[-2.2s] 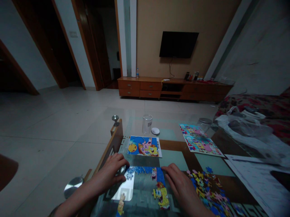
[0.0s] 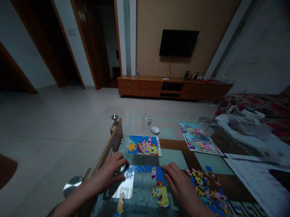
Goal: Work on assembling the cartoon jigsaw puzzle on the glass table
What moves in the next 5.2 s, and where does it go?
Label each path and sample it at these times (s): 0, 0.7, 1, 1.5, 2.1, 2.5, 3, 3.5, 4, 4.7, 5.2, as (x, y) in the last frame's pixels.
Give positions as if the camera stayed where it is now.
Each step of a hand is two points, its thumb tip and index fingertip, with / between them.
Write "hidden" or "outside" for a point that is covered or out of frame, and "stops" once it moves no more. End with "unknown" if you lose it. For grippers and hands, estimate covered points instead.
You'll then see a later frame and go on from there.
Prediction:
left hand: (124, 178)/(128, 167) (124, 178)/(128, 167) (125, 177)/(128, 168) (125, 175)/(128, 166) (125, 171)/(127, 165) (125, 166)/(125, 165) (129, 170)/(133, 168) (138, 192)/(147, 185) (143, 214)/(148, 182) (140, 216)/(150, 182) (136, 210)/(148, 182)
right hand: (167, 174)/(159, 171) (167, 174)/(159, 171) (167, 174)/(159, 171) (172, 173)/(164, 167) (192, 172)/(188, 171) (191, 173)/(188, 174) (189, 172)/(186, 174) (188, 172)/(185, 173) (187, 171)/(186, 173) (185, 167)/(184, 169) (191, 165)/(186, 166)

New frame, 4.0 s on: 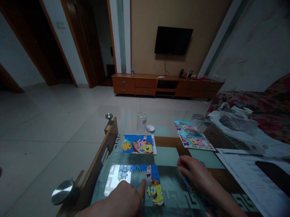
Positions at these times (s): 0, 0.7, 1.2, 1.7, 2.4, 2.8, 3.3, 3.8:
small pink jigsaw piece: hidden hidden (179, 168) (180, 169) (178, 173) (176, 176) stops
left hand: (138, 213)/(143, 180) (135, 215)/(145, 180) (131, 210)/(143, 180) (133, 216)/(143, 181) outside/(143, 180) outside/(144, 180) outside/(144, 180) outside/(143, 181)
right hand: (182, 168)/(180, 169) (179, 164)/(178, 166) (185, 161)/(181, 163) (184, 170)/(180, 170) (183, 174)/(181, 174) (178, 172)/(177, 173) (179, 179)/(172, 174) (176, 172)/(180, 179)

